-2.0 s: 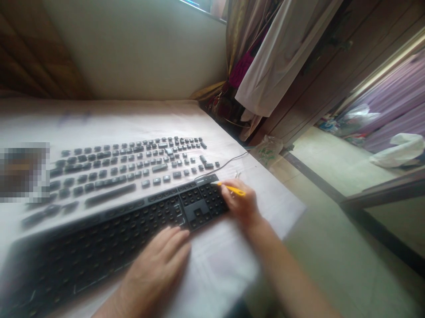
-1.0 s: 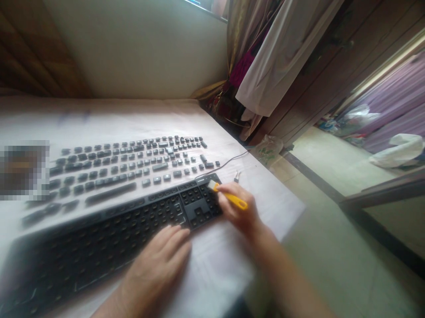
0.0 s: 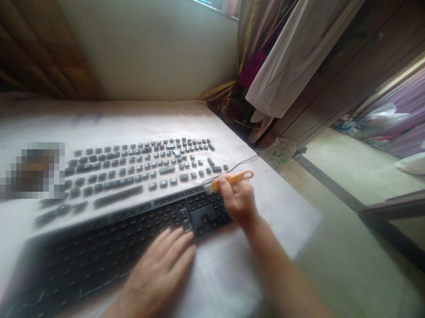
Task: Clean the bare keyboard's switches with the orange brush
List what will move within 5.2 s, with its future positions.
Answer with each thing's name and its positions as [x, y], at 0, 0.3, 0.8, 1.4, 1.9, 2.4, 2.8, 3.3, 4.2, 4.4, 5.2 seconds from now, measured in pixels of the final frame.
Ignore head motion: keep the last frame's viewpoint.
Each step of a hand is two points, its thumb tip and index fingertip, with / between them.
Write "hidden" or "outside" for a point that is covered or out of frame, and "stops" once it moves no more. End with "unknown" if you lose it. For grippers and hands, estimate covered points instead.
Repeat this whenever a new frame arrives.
orange cleaning brush: [229, 181] [224, 185] [225, 189] [224, 187] [223, 192] [222, 192] [217, 197] [216, 196] [219, 202] [214, 204] [215, 203]
left hand: [177, 261]/[194, 252] [181, 263]/[194, 253] [184, 265]/[194, 256] stops
right hand: [223, 180]/[216, 184] [219, 184]/[211, 189] [219, 188]/[214, 198] [215, 186]/[208, 182] [215, 191]/[210, 196] [213, 192]/[206, 189] [210, 196]/[203, 200] [209, 196]/[202, 197] [210, 202]/[202, 204] [207, 203]/[199, 207] [207, 202]/[199, 205]

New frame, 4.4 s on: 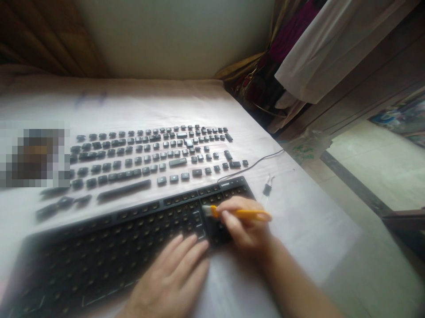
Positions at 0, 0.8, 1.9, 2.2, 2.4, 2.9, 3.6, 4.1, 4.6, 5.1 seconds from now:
orange cleaning brush: [236, 213] [237, 213] [241, 200] [263, 194] [244, 200] [241, 202] [246, 201] [238, 206] [274, 198] [261, 180]
right hand: [227, 210]/[218, 215] [226, 209]/[218, 213] [235, 200]/[226, 208] [249, 192]/[239, 198] [232, 199]/[225, 197] [233, 200]/[224, 207] [237, 197]/[227, 206] [230, 206]/[223, 215] [257, 194]/[248, 204] [248, 178]/[244, 175]

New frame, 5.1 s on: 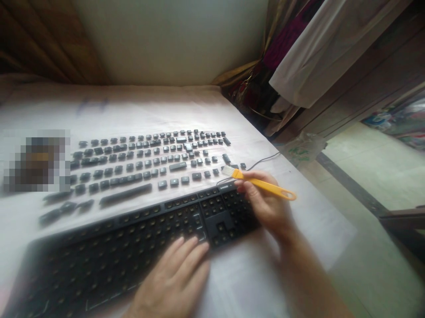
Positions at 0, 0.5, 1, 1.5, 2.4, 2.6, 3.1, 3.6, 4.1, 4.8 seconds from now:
orange cleaning brush: [258, 183] [239, 178] [236, 180] [237, 179] [242, 178] [245, 180] [239, 177] [239, 178] [232, 185] [230, 186]
right hand: [246, 181]/[242, 178] [229, 177]/[225, 182] [226, 178]/[220, 180] [229, 177]/[222, 180] [233, 175]/[226, 179] [236, 176]/[229, 181] [231, 176]/[225, 179] [232, 176]/[226, 182] [224, 181]/[217, 188] [222, 183]/[215, 189]

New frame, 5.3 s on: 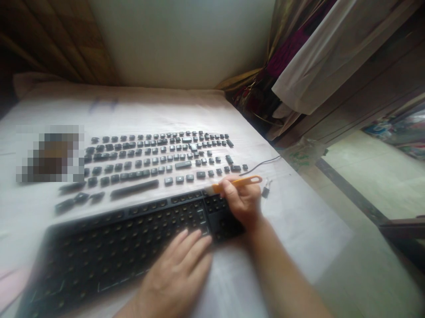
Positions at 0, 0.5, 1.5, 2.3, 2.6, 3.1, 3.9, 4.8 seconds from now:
orange cleaning brush: [234, 185] [225, 183] [233, 192] [230, 227] [237, 218] [236, 223] [227, 220] [273, 227]
left hand: [202, 268]/[210, 260] [202, 267]/[210, 260] [198, 280]/[207, 269] [182, 296]/[195, 280] [181, 296]/[195, 280] [180, 293]/[194, 281] [163, 284]/[182, 267] [203, 246]/[201, 226]
right hand: [226, 181]/[219, 186] [220, 182]/[212, 182] [221, 190]/[217, 191] [223, 225]/[217, 230] [224, 215]/[217, 217] [227, 217]/[220, 227] [215, 215]/[210, 216] [247, 220]/[244, 223]

